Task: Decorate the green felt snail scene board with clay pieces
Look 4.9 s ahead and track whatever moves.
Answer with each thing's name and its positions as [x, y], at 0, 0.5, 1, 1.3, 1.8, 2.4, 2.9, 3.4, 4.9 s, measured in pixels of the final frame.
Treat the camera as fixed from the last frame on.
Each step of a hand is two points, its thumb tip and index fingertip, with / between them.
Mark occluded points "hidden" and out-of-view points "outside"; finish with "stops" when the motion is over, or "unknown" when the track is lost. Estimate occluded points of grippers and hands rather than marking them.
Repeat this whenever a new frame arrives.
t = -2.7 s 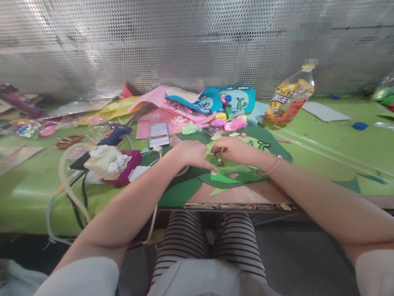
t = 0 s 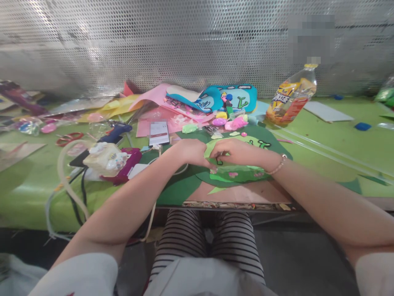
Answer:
dark brown clay piece: [223, 154] [224, 153] [224, 153] [223, 147] [223, 149] [223, 150] [222, 151] [220, 151] [217, 147]
left hand: [220, 171]/[201, 160] [219, 168]/[199, 160] [219, 167]/[200, 160] [219, 169]/[199, 160] [219, 169]/[199, 160] [219, 169]/[201, 160] [220, 169]/[200, 161] [221, 163]/[202, 157] [210, 156]/[204, 158]
right hand: [217, 158]/[211, 162] [219, 158]/[211, 162] [218, 158]/[211, 163] [221, 151]/[213, 155] [222, 152]/[214, 156] [222, 153]/[214, 157] [220, 154]/[213, 158] [218, 154]/[211, 156] [217, 155]/[218, 152]

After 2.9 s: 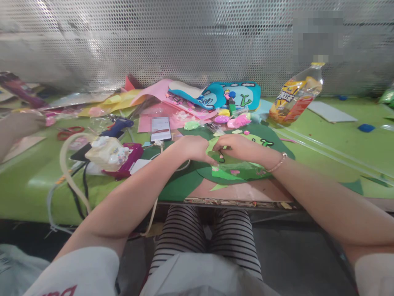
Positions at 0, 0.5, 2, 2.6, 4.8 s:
left hand: [222, 167]/[202, 158] [223, 160]/[204, 154] [212, 153]/[206, 155] [209, 152]/[209, 154] [210, 152]/[216, 154]
right hand: [222, 151]/[215, 155] [221, 151]/[213, 153] [219, 152]/[220, 149] [219, 152]/[218, 150] [228, 156]/[222, 162]

